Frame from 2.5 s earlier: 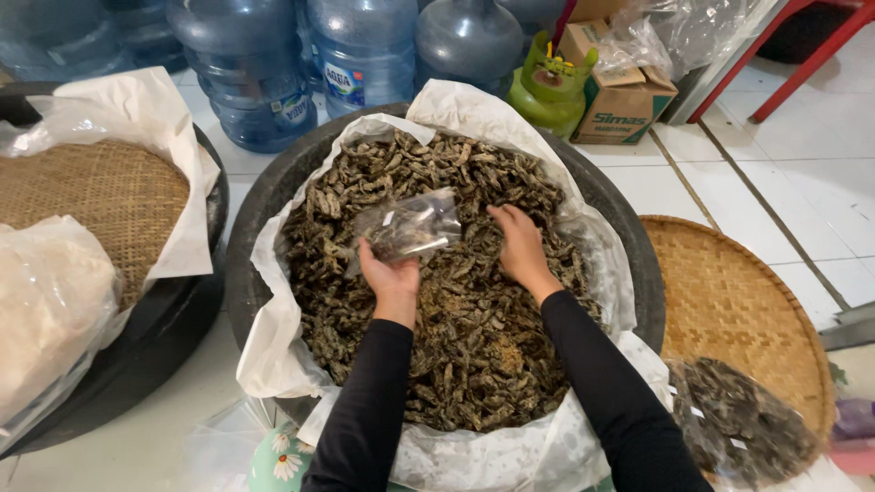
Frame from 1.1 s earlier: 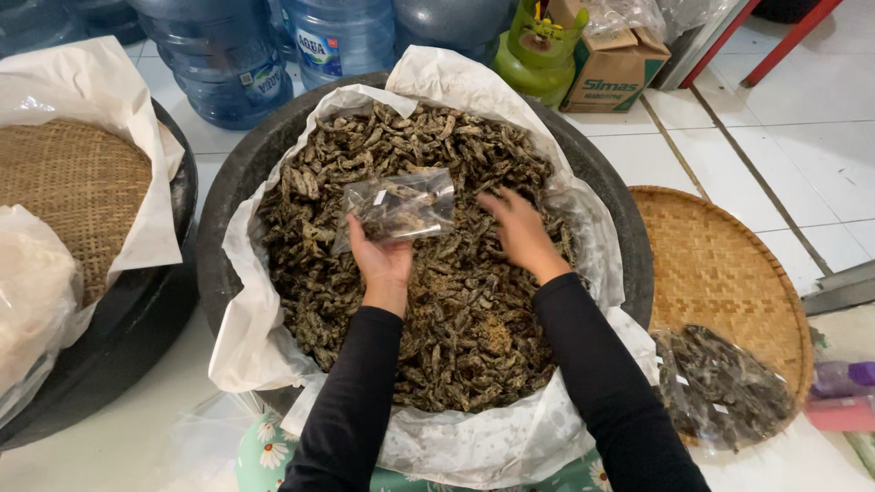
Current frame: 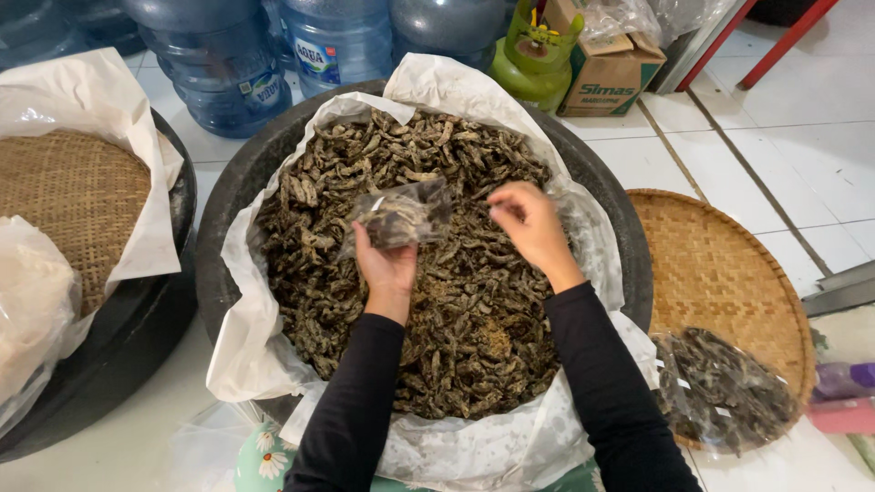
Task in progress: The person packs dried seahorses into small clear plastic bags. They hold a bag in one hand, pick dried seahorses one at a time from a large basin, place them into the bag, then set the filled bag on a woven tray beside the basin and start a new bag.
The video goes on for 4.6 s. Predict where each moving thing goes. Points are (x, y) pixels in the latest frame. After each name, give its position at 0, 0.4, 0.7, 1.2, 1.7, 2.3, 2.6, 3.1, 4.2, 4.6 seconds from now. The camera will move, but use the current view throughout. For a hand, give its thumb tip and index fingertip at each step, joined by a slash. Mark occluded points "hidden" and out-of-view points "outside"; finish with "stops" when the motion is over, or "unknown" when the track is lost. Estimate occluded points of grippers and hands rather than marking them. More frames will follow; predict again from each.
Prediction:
clear plastic bag with white label: (402, 215) (397, 218) (425, 218) (531, 207) (722, 360) (726, 372) (733, 377) stops
clear plastic bag with white label: hidden hidden hidden hidden hidden hidden hidden hidden (132, 474) (346, 205)
left hand: (355, 223)/(378, 211) (350, 225)/(373, 209) (380, 213)/(407, 205) (485, 254)/(491, 249) (437, 240)/(438, 235) (270, 334)/(219, 310) (250, 399)/(193, 364) (220, 410)/(205, 386) (119, 479)/outside (347, 198)/(326, 214)
right hand: (495, 215)/(494, 207) (495, 211)/(496, 207) (458, 230)/(454, 220) (537, 269)/(555, 215) (678, 328)/(714, 319) (714, 364)/(738, 358) (633, 257)/(643, 238) (496, 225)/(497, 218) (497, 218)/(498, 212) (491, 217)/(493, 206)

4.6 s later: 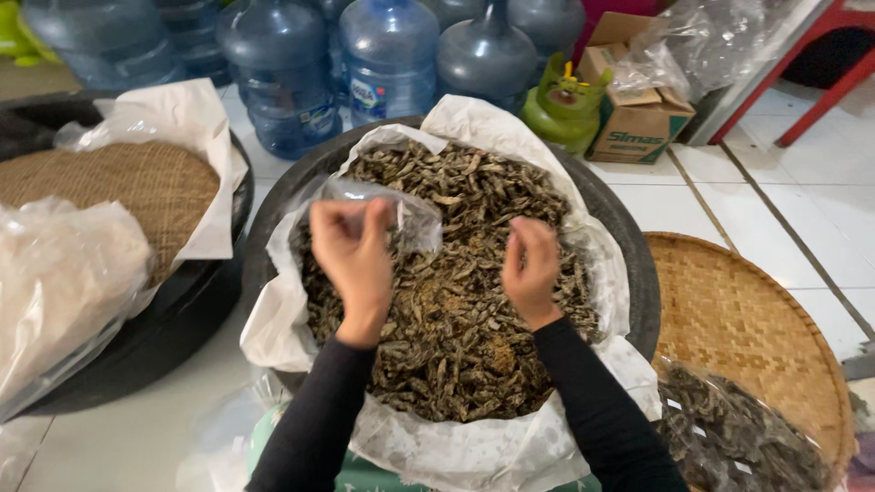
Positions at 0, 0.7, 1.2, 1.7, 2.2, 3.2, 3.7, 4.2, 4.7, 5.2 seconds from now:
clear plastic bag with white label: (376, 215) (449, 225) (565, 229) (401, 242) (451, 247) (448, 245) (465, 245) (453, 234) (430, 226) (444, 229)
bunch of dried seahorses: hidden hidden hidden hidden hidden (541, 227) (527, 215) (467, 224) (425, 242) (431, 248)
left hand: (377, 209)/(358, 221) (464, 237)/(460, 211) (549, 299)/(535, 245) (374, 203)/(359, 199) (383, 225)/(397, 243) (384, 232)/(400, 253) (393, 240)/(428, 255) (373, 254)/(421, 250) (353, 255)/(412, 223) (363, 253)/(418, 233)
right hand: (507, 240)/(509, 230) (473, 258)/(469, 221) (550, 212)/(579, 185) (442, 292)/(425, 271) (484, 284)/(496, 238) (530, 222)/(536, 219) (517, 209)/(525, 212) (534, 218)/(514, 196) (542, 251)/(586, 248) (531, 270)/(578, 246)

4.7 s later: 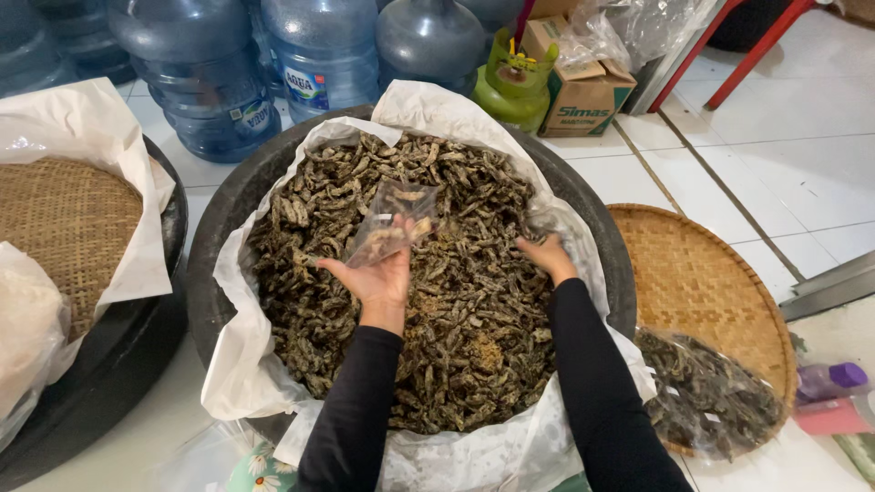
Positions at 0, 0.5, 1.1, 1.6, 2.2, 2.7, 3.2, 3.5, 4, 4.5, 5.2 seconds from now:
clear plastic bag with white label: (392, 223) (408, 224) (414, 234) (426, 236) (426, 237) (385, 237) (389, 238) (390, 235) (401, 228) (397, 235) (413, 236)
bunch of dried seahorses: hidden hidden (519, 205) (459, 209) (437, 234) (388, 239) hidden hidden hidden hidden hidden
bunch of dried seahorses: hidden hidden hidden hidden hidden hidden (477, 252) (492, 194) (448, 226) hidden hidden
left hand: (313, 264)/(373, 221) (324, 260)/(380, 231) (330, 259)/(370, 255) (343, 266)/(387, 258) (342, 258)/(391, 243) (328, 250)/(341, 232) (337, 248)/(353, 229) (338, 244)/(352, 229) (350, 237)/(369, 226) (356, 226)/(374, 215) (375, 234)/(399, 221)
right hand: (509, 236)/(550, 228) (500, 256)/(543, 226) (515, 205)/(523, 201) (476, 204)/(477, 205) (475, 216)/(479, 214) (504, 219)/(514, 204) (466, 263)/(464, 239) (477, 211)/(487, 176) (448, 244)/(451, 224) (439, 243)/(440, 232) (437, 245)/(438, 234)

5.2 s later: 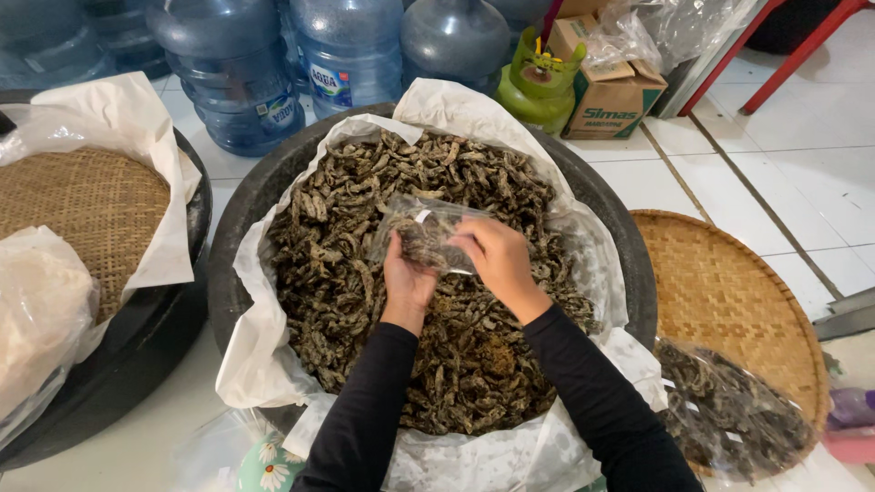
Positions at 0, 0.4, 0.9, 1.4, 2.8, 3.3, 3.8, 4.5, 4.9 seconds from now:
clear plastic bag with white label: (429, 235) (405, 228) (398, 230) (431, 235) (669, 372) (687, 373) stops
clear plastic bag with white label: hidden hidden hidden hidden hidden hidden hidden (194, 452) (164, 352)
left hand: (392, 231)/(416, 219) (360, 238)/(381, 220) (357, 234)/(376, 221) (403, 232)/(425, 221) (316, 317)/(313, 290) (166, 405)/(139, 393) (218, 408)/(206, 396) (135, 442)/(130, 433) (62, 395)/(27, 410)
right hand: (454, 244)/(454, 234) (470, 264)/(446, 246) (484, 214)/(484, 207) (470, 232)/(470, 224) (634, 366)/(665, 344) (720, 327)/(732, 319) (484, 263)/(491, 237) (484, 280)/(489, 263) (479, 278)/(486, 260)

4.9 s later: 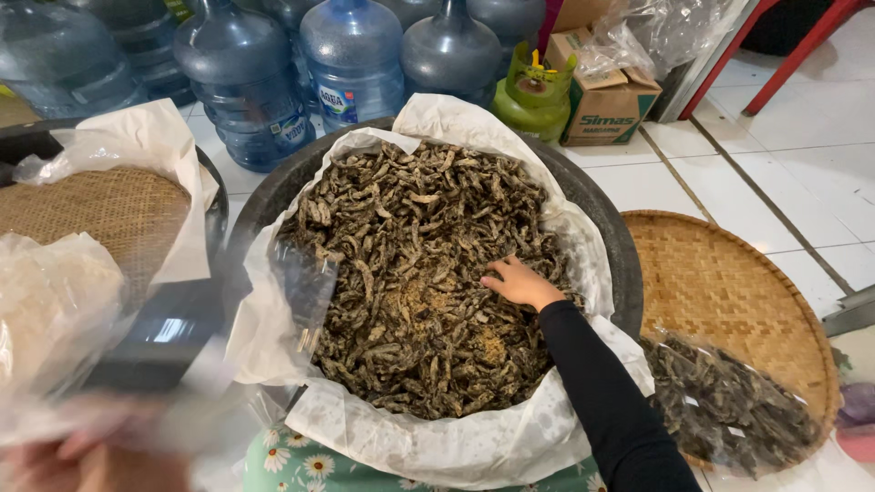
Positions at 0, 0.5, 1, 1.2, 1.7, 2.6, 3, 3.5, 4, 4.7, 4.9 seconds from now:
clear plastic bag with white label: (185, 342) (425, 226) (440, 218) (444, 211) (485, 206) (462, 278) (384, 254) (403, 260) (414, 264) (421, 265) (422, 264)
left hand: (98, 376)/(69, 387) (416, 227)/(419, 244) (453, 234)/(437, 243) (463, 246)/(449, 218) (480, 253)/(473, 214) (433, 229)/(420, 206) (327, 229)/(327, 240) (336, 255)/(363, 261) (351, 253)/(377, 256) (361, 253)/(385, 258) (361, 252)/(386, 258)
right hand: (479, 280)/(487, 263) (446, 269)/(439, 253) (472, 257)/(465, 223) (478, 250)/(485, 212) (481, 238)/(492, 199) (435, 286)/(430, 239) (450, 293)/(442, 272) (482, 218)/(524, 170) (487, 210)/(507, 161) stops

